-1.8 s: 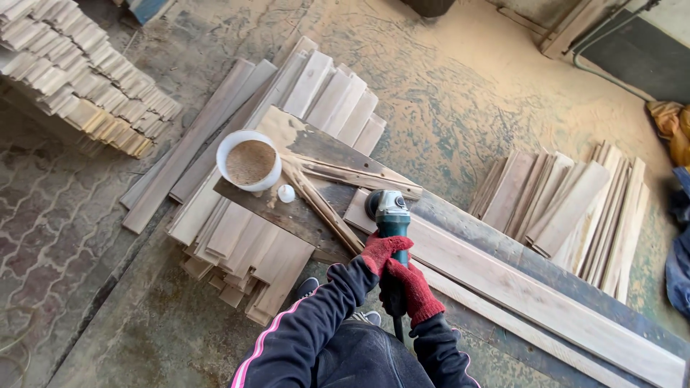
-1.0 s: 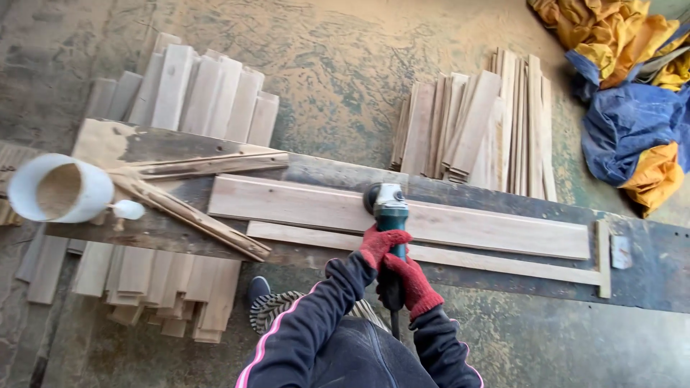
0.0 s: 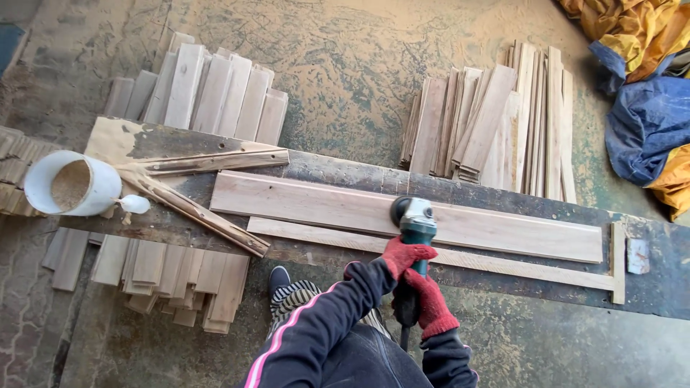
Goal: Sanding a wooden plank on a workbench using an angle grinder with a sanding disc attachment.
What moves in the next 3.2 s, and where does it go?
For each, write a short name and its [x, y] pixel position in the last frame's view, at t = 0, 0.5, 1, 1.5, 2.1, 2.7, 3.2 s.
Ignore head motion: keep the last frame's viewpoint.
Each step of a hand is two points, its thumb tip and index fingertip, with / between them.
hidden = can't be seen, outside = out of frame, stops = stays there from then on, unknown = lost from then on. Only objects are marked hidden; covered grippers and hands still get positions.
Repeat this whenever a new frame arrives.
teal angle grinder: [416, 239] [356, 225] [389, 229] [432, 248] [442, 243] [344, 225] [359, 219]
left hand: [430, 253]/[423, 247] [375, 233]/[367, 228] [408, 238]/[397, 232] [447, 261]/[438, 251] [459, 257]/[447, 248] [361, 228]/[353, 225] [377, 224]/[368, 219]
right hand: [410, 273]/[403, 274] [350, 261]/[354, 264] [378, 266]/[383, 269] [427, 280]/[418, 284] [438, 276]/[428, 283] [339, 261]/[345, 264] [347, 257]/[355, 261]

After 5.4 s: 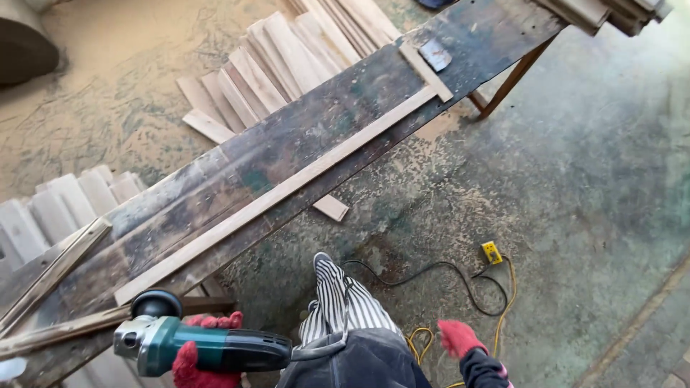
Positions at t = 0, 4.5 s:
right hand: [441, 323]/[440, 329] [391, 150]/[402, 153]

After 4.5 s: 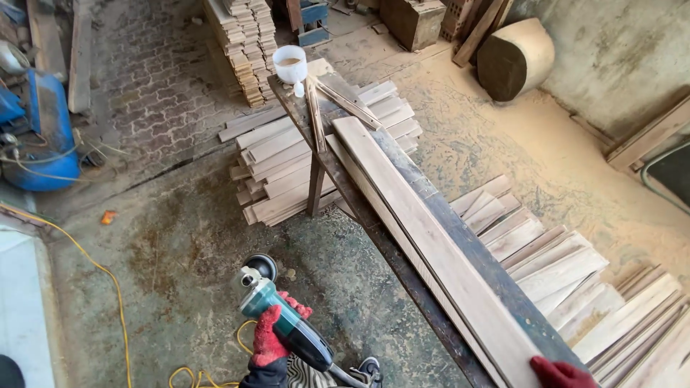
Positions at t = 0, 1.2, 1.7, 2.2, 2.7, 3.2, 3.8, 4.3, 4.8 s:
teal angle grinder: [278, 315] [344, 198] [349, 190] [389, 187] [382, 169] [411, 198] [416, 199] [397, 173] [428, 213]
long pale wooden plank: [437, 250] [434, 218] [430, 243] [427, 263] [422, 189] stops
left hand: [278, 311]/[282, 296] [345, 200]/[356, 195] [351, 197]/[363, 193] [394, 192]/[400, 195] [385, 177]/[388, 180] [409, 206]/[413, 207] [415, 206]/[418, 208] [400, 179]/[401, 182] [430, 220]/[431, 223]
right hand: [541, 360]/[537, 371] [476, 299]/[507, 293] unknown

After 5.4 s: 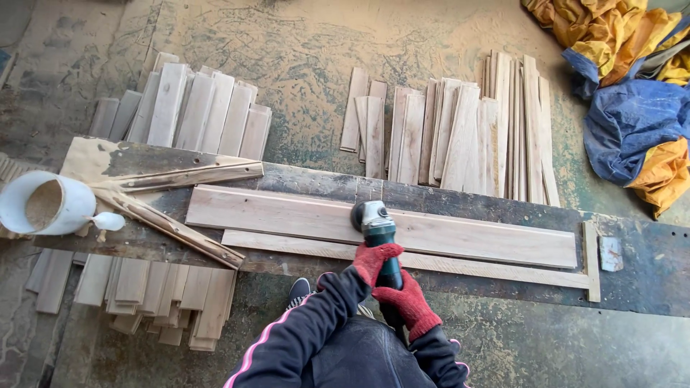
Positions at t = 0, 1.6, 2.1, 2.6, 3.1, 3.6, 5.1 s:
teal angle grinder: [381, 242] [422, 260] [417, 265] [412, 271] [417, 259] [386, 259] [431, 267]
left hand: [397, 250]/[391, 245] [438, 270]/[430, 263] unknown
right hand: [377, 293]/[384, 277] [411, 307]/[417, 302] unknown

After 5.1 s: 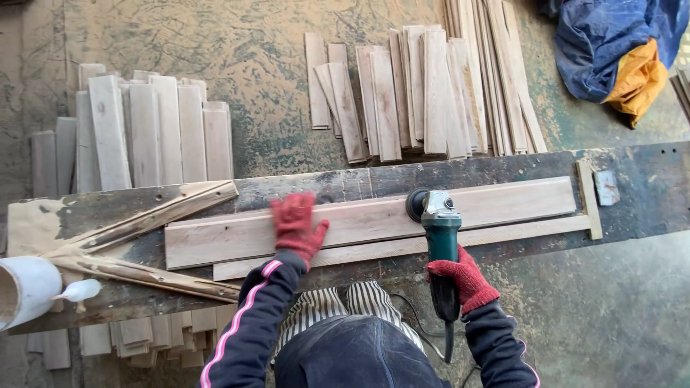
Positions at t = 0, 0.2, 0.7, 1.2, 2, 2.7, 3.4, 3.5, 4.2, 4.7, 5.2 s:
teal angle grinder: [442, 237] [411, 236] [382, 236] [346, 245] [420, 235] [427, 237] [430, 242] [414, 254] [377, 266] [448, 230] [320, 237]
left hand: [328, 223]/[313, 195] [272, 225]/[256, 210] [259, 233]/[228, 214] [248, 230]/[227, 214] [244, 233]/[228, 213] [246, 232]/[231, 213] [246, 233]/[230, 214] [248, 234]/[228, 211] [250, 232]/[228, 209] [251, 229]/[237, 211] [251, 227]/[238, 206]
right hand: [423, 268]/[434, 252] [393, 269]/[406, 253] [363, 273]/[378, 254] [340, 288]/[348, 259] [404, 273]/[412, 250] [414, 276]/[422, 256] [413, 279]/[423, 258] [407, 294]/[408, 266] [386, 307]/[378, 271] [425, 261]/[436, 251] [310, 278]/[322, 253]

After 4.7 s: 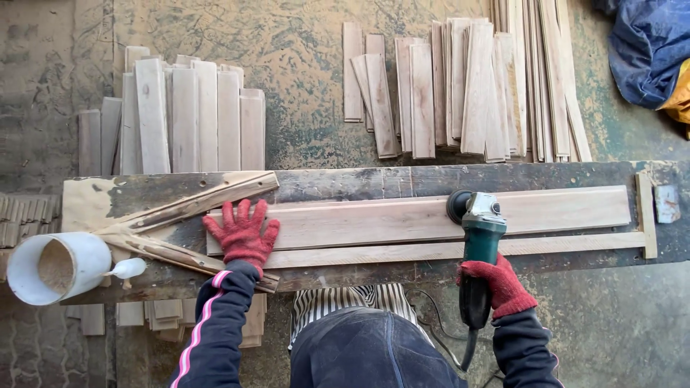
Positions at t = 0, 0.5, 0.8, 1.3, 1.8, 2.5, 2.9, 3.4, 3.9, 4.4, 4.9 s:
teal angle grinder: [482, 238] [348, 237] [380, 236] [326, 242] [430, 229] [458, 239] [365, 256] [494, 248] [423, 264] [366, 256] [476, 239]
right hand: [456, 269]/[466, 259] [336, 278]/[348, 253] [361, 275]/[374, 256] [308, 283]/[321, 255] [413, 261]/[422, 245] [434, 268]/[446, 253] [347, 296]/[359, 265] [467, 274]/[479, 262] [400, 300]/[414, 277] [344, 295]/[357, 266] [452, 264]/[462, 255]

